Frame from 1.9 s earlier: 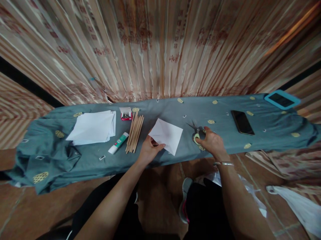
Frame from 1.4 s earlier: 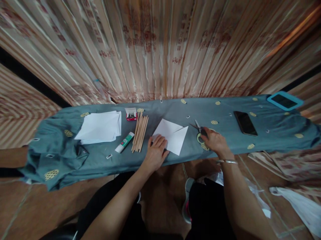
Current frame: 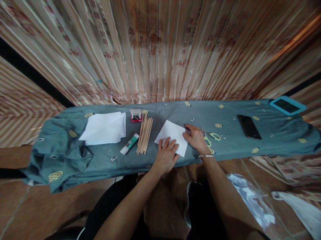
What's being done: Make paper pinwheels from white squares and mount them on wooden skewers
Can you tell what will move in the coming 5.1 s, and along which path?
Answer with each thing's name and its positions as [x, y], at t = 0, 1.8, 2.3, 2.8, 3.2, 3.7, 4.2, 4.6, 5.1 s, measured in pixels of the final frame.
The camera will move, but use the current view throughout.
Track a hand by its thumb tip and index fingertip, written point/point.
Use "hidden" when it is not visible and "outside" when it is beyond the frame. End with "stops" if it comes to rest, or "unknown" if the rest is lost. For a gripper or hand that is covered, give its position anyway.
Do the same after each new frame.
green and white glue stick: [130, 143] [130, 143] [146, 139] [163, 133] [179, 128] [182, 129] [176, 129] [182, 132] [189, 132]
white glue stick cap: [124, 151] [124, 151] [144, 142] [166, 132] [186, 124] [186, 122] [167, 124] [172, 132] [167, 133]
left hand: [179, 155]/[179, 146] [155, 145]/[142, 124] [161, 147]/[153, 126] [156, 139]/[140, 117] [170, 140]/[164, 128] [177, 136]/[175, 126] [171, 126]/[172, 124] [177, 136]/[174, 131] [173, 135]/[169, 132]
right hand: [185, 133]/[184, 125] [132, 118]/[132, 120] unknown

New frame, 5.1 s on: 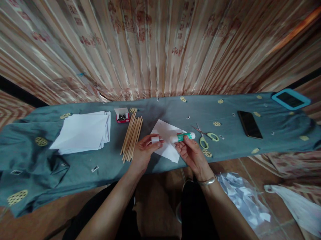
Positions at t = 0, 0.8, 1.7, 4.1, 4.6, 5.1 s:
green and white glue stick: [183, 137] [188, 135] [181, 135] [165, 135] stops
white glue stick cap: [155, 140] hidden [125, 136] [121, 136] stops
left hand: [162, 143]/[159, 137] [136, 139]/[143, 134] [127, 138]/[129, 132] [160, 138]/[161, 140] [161, 138]/[162, 140] [164, 139]/[164, 139]

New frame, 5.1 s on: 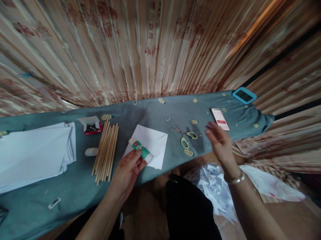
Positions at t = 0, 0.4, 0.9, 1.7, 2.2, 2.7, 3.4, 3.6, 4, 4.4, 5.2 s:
green and white glue stick: [141, 150] [135, 148] [170, 141] [158, 142] [154, 143] [153, 143] [151, 145] [152, 146] [161, 138] [166, 136] [160, 138]
white glue stick cap: [91, 152] [91, 152] [91, 152] [91, 152] [91, 152] [91, 152] [91, 152] [91, 152] [91, 152] [91, 152] [81, 151]
left hand: [143, 150]/[144, 149] [136, 148]/[136, 147] [146, 167]/[150, 161] [155, 163]/[155, 150] [154, 163]/[154, 152] [154, 164]/[154, 153] [154, 163]/[154, 154] [154, 163]/[154, 155] [155, 163]/[156, 153] [124, 153]/[127, 140] [88, 149]/[89, 143]
right hand: [196, 137]/[196, 125] [133, 165]/[133, 142] [173, 137]/[170, 138] [152, 146]/[154, 141] [149, 148]/[151, 142] [148, 148]/[150, 142] [148, 151]/[147, 144] [148, 151]/[148, 144] [155, 142]/[157, 136] [164, 134]/[166, 135] [162, 137]/[160, 136]

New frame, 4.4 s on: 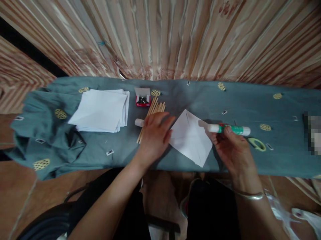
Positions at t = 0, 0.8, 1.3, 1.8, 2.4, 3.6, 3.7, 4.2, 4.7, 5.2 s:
green and white glue stick: [229, 130] [220, 130] [207, 137] [204, 142] [196, 141] [192, 144] [187, 146] [133, 139] [136, 134] [136, 134]
white glue stick cap: [139, 123] [134, 116] [174, 125] [174, 122] [177, 127] [179, 132] [174, 132] [128, 123] [136, 124] [136, 124]
left hand: [168, 133]/[174, 120] [138, 117]/[140, 111] [173, 123]/[174, 117] [172, 119]/[171, 117] [176, 124]/[172, 122] [190, 143]/[185, 132] [185, 143]/[179, 134] [137, 130]/[131, 131] [163, 144]/[162, 136] [185, 155]/[188, 150]
right hand: [224, 127]/[224, 128] [223, 130]/[217, 127] [210, 140]/[207, 134] [207, 148]/[205, 138] [197, 148]/[195, 137] [195, 149]/[184, 144] [193, 151]/[182, 144] [210, 156]/[205, 146] [199, 165]/[199, 148] [213, 160]/[201, 146]

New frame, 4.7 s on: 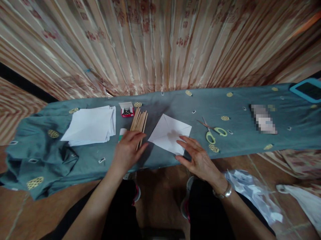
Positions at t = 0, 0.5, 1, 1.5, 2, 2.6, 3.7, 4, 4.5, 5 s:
left hand: [147, 143]/[146, 137] [167, 150]/[170, 146] [169, 149]/[170, 146] [169, 148]/[173, 142] [169, 146]/[173, 143] [169, 146]/[173, 143] [169, 146]/[172, 144] [168, 146]/[172, 143] [156, 140]/[164, 136] [173, 156]/[175, 153]
right hand: [178, 155]/[176, 142] [188, 149]/[178, 140] [177, 141]/[176, 142] [175, 138]/[173, 138] [175, 137]/[173, 138] [174, 136]/[171, 136] [184, 134]/[176, 126] [187, 125]/[185, 119] [189, 145]/[187, 142] [191, 149]/[183, 144]

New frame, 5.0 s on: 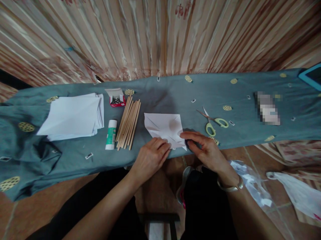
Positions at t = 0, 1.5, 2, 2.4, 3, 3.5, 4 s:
left hand: [169, 151]/[171, 147] [165, 151]/[169, 147] [166, 151]/[169, 147] [165, 151]/[168, 146] [166, 152]/[168, 149] [165, 153]/[168, 148] [161, 151]/[166, 142]
right hand: [189, 142]/[180, 137] [169, 136]/[168, 137] [168, 136]/[165, 136] [168, 137]/[161, 134] [168, 142]/[159, 135] [179, 133]/[167, 127] [179, 121]/[176, 113]

